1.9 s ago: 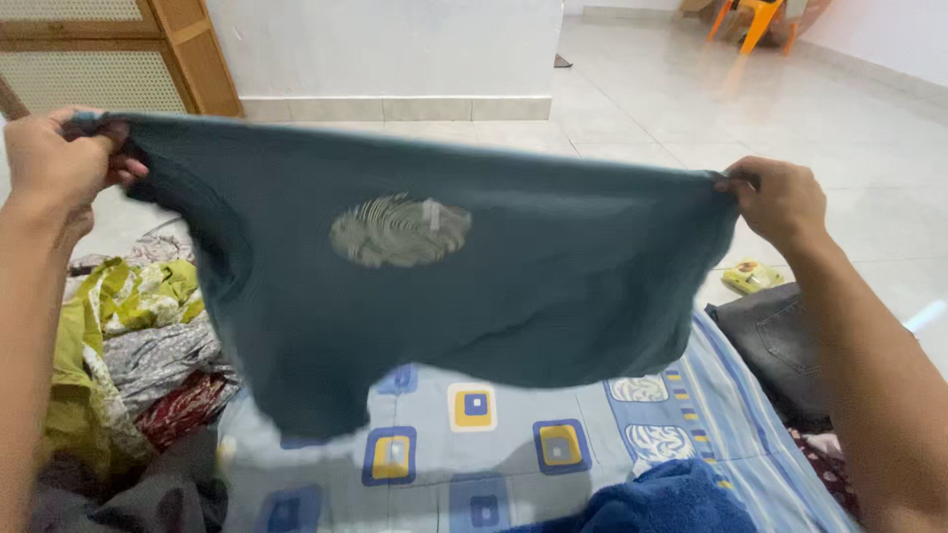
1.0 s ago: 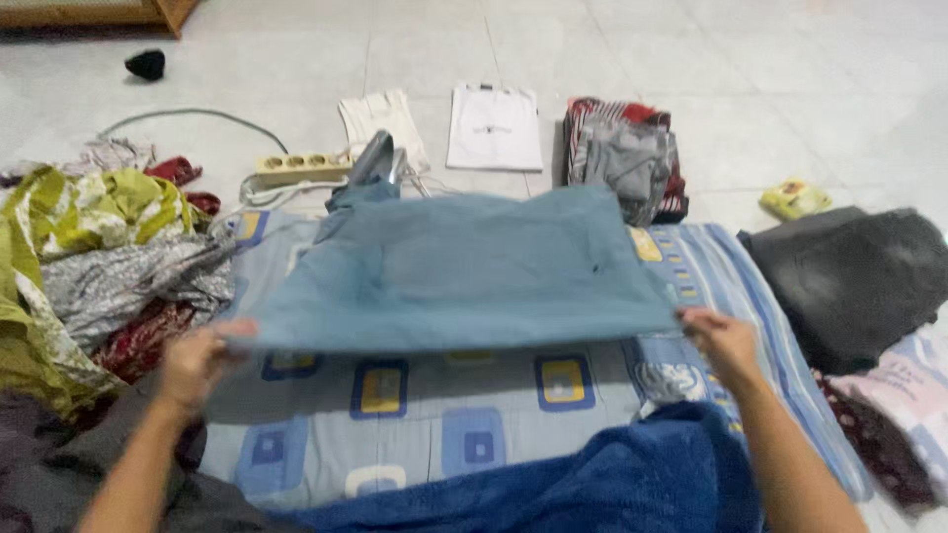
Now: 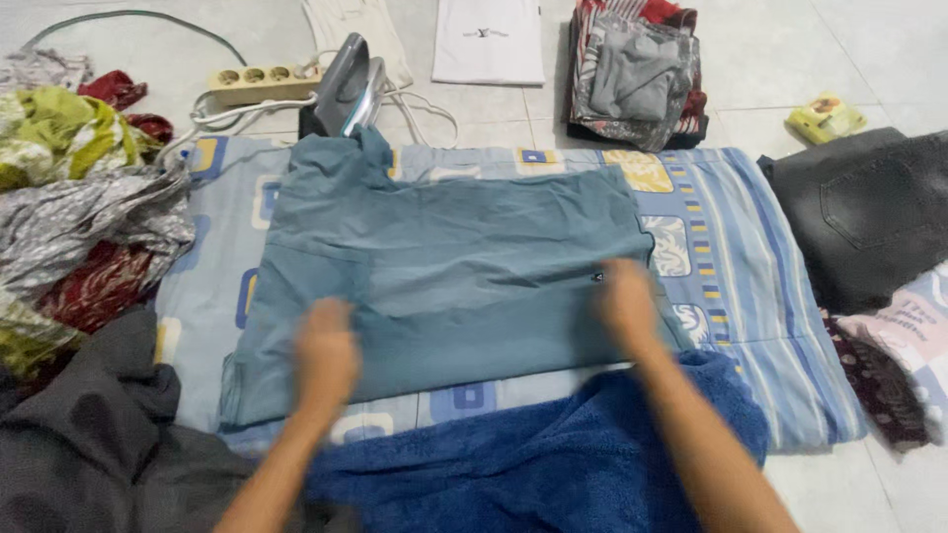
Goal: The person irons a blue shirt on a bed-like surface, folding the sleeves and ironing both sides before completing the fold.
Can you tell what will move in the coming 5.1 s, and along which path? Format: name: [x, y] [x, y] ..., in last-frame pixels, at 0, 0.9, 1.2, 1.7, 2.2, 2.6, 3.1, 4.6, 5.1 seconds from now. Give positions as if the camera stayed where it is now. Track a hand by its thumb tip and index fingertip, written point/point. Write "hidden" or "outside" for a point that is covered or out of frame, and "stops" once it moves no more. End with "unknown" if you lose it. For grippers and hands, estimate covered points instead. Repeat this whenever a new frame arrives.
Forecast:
blue T-shirt: [452, 284] [460, 295] [459, 289] [460, 273] [455, 269] [451, 269] [442, 268] stops
gray electric iron with white cord: [345, 90] [345, 90] [345, 90] [345, 90] [345, 90] [345, 90] [345, 90] [329, 84] [284, 3]
left hand: [347, 336]/[340, 307] [398, 184]/[394, 189] [397, 187]/[392, 190] [410, 171]/[403, 172] [415, 191]/[404, 179] [408, 190]/[390, 178] [421, 173]/[432, 157] [310, 232]/[286, 205] [305, 227]/[287, 206]
right hand: [605, 291]/[606, 264] [593, 165]/[605, 177] [600, 164]/[607, 175] [607, 154]/[613, 134] [610, 150]/[607, 145] [602, 162]/[600, 149] [632, 149]/[638, 132] [343, 82]/[364, 70] [323, 12]/outside

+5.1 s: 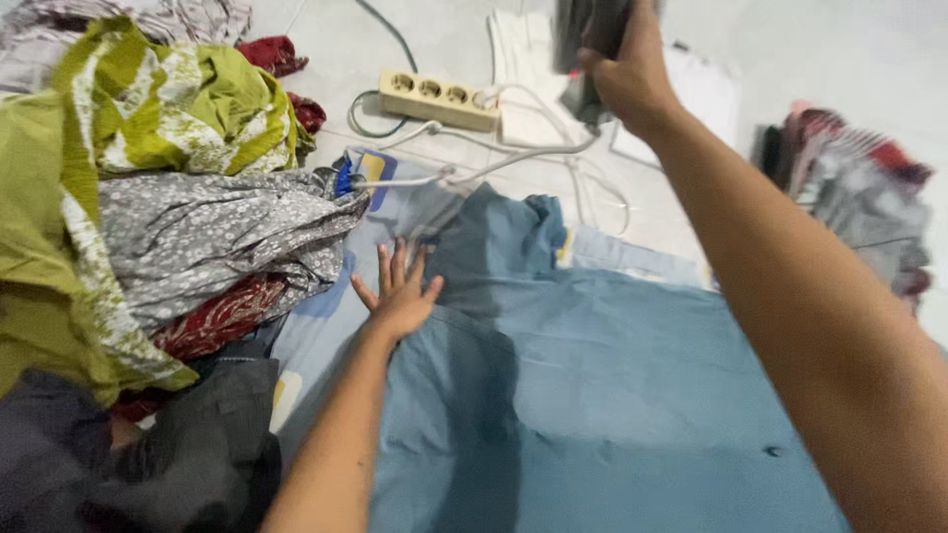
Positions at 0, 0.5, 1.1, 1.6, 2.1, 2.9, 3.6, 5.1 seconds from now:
gray electric iron with white cord: [595, 52] outside outside outside outside outside outside outside
left hand: [438, 277]/[421, 242] [363, 460]/[326, 449] [368, 470]/[351, 471] [360, 474]/[348, 460] [353, 492]/[347, 458] [342, 464]/[341, 468] [338, 475]/[338, 476] [509, 468]/[508, 414]
right hand: [586, 54]/[610, 1] [597, 366]/[614, 328] [542, 497]/[534, 456] [558, 508]/[560, 469] [557, 511]/[559, 479] [451, 485]/[447, 455] [572, 513]/[569, 477] [712, 513]/[695, 481]

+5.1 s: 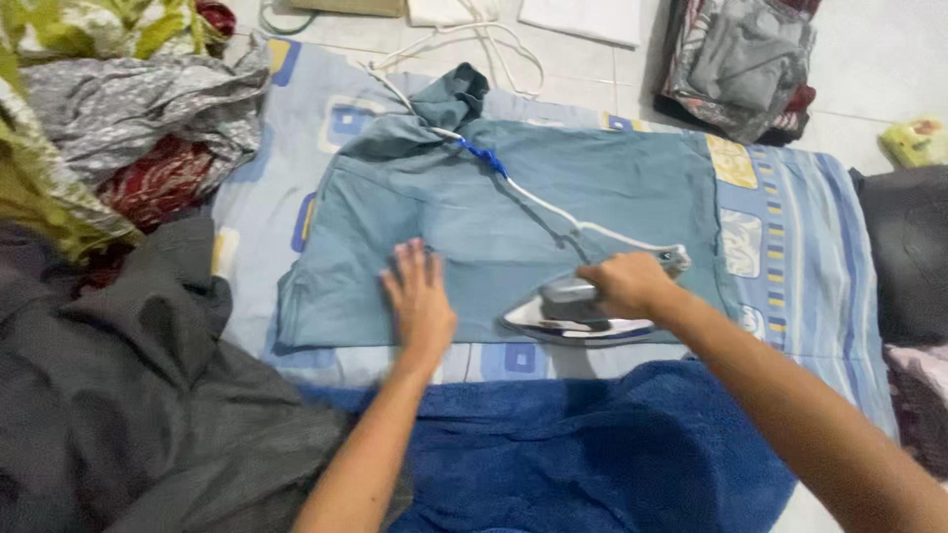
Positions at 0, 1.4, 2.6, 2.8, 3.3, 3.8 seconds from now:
gray electric iron with white cord: [585, 306] [714, 269] [541, 222] stops
left hand: [438, 297]/[432, 254] [446, 306]/[445, 262] [405, 200]/[403, 186] [424, 178]/[423, 169] [362, 200]/[362, 197] [366, 197]/[345, 162]
right hand: [597, 300]/[586, 281] [697, 272]/[702, 251] [490, 189]/[495, 153] [488, 160]/[491, 158] [437, 193]/[453, 177] [441, 208]/[449, 197]

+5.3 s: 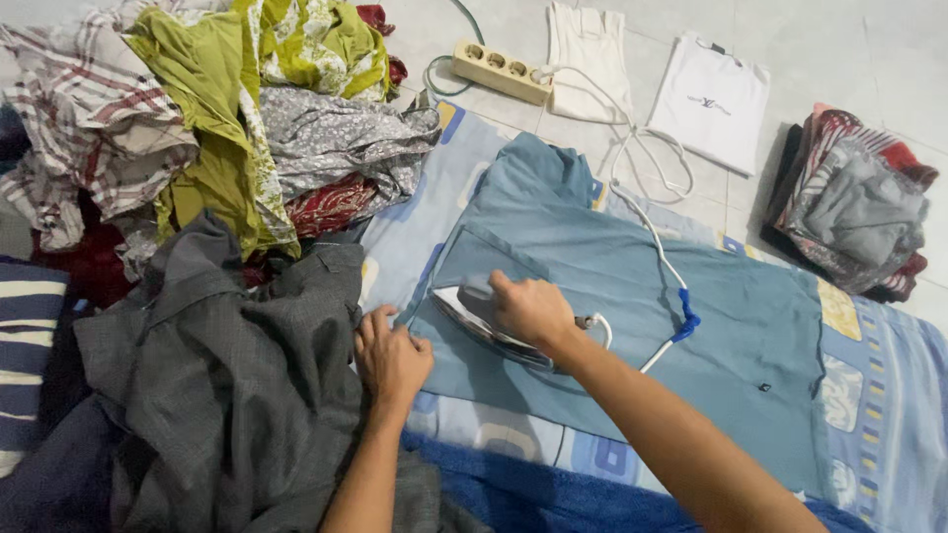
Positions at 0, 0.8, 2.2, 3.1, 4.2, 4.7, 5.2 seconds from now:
blue T-shirt: [607, 311] [607, 311] [607, 311] [607, 347] [615, 324] stops
gray electric iron with white cord: [498, 318] [502, 256] [502, 315] [624, 286] [613, 286] [512, 370] [534, 348]
left hand: [414, 338]/[404, 333] [478, 331]/[463, 296] [405, 357]/[388, 351] [423, 333]/[420, 324] [405, 356]/[403, 347] [414, 347]/[401, 338] [422, 334]/[393, 326]
right hand: [502, 302]/[500, 281] [510, 230]/[512, 219] [492, 288]/[502, 278] [480, 258]/[502, 200] [613, 266]/[635, 233] [510, 356]/[518, 340] [543, 331]/[548, 323]

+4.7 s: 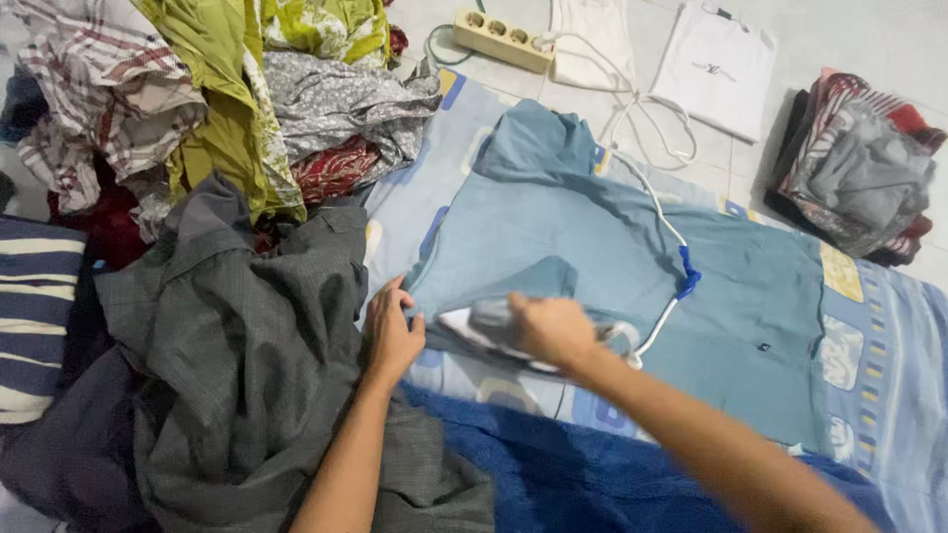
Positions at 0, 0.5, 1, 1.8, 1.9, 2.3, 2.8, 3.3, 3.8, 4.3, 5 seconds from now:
blue T-shirt: [610, 281] [610, 281] [610, 281] [610, 281] [610, 281] [610, 281] [588, 295] [563, 294] [562, 282] [562, 282] [574, 319]
gray electric iron with white cord: [515, 335] [537, 315] [600, 357] [695, 377] [719, 357] [846, 332] [855, 344] stops
left hand: [421, 315]/[408, 305] [429, 303]/[400, 294] [425, 306]/[400, 294] [485, 312]/[481, 276] [533, 321]/[532, 279] [485, 239]/[471, 211] [490, 169]/[460, 129] [468, 122]/[432, 104] [532, 158]/[530, 116] [542, 330]/[550, 267] [400, 377]/[432, 344]
right hand: [514, 321]/[521, 306] [546, 299]/[551, 290] [618, 348]/[615, 327] [701, 367]/[705, 351] [731, 349]/[737, 337] [861, 310]/[874, 318] [660, 225]/[655, 200] [661, 220]/[662, 217] [649, 214]/[667, 186] [717, 363]/[751, 327] [791, 488]/[745, 426]

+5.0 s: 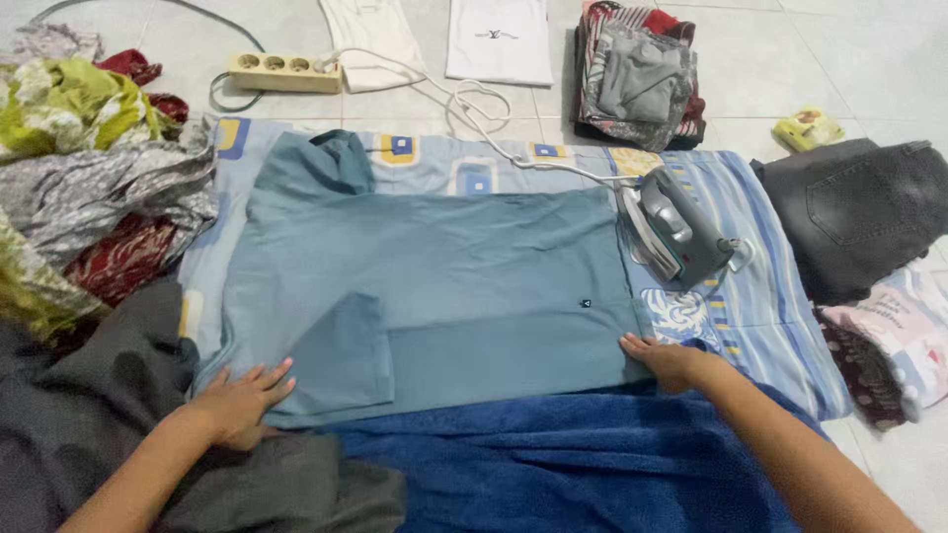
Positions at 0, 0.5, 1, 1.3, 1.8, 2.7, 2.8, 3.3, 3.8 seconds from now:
gray electric iron with white cord: [674, 228] [674, 228] [674, 228] [674, 228] [674, 228] [651, 219] [660, 229] [629, 239] [362, 279]
left hand: [260, 427]/[293, 382] [479, 301]/[475, 264] [425, 235]/[418, 213] [410, 234]/[413, 224] [382, 196]/[376, 175] [401, 237]/[395, 195] [378, 250]/[365, 208] [246, 295]/[227, 271] [283, 292]/[280, 285]
right hand: [666, 375]/[618, 337] [519, 293]/[523, 257] [538, 219]/[533, 188] [535, 219]/[537, 204] [565, 172]/[563, 164] [651, 207]/[667, 172] [676, 212]/[685, 184] [610, 212]/[609, 190] [350, 263]/[340, 241]

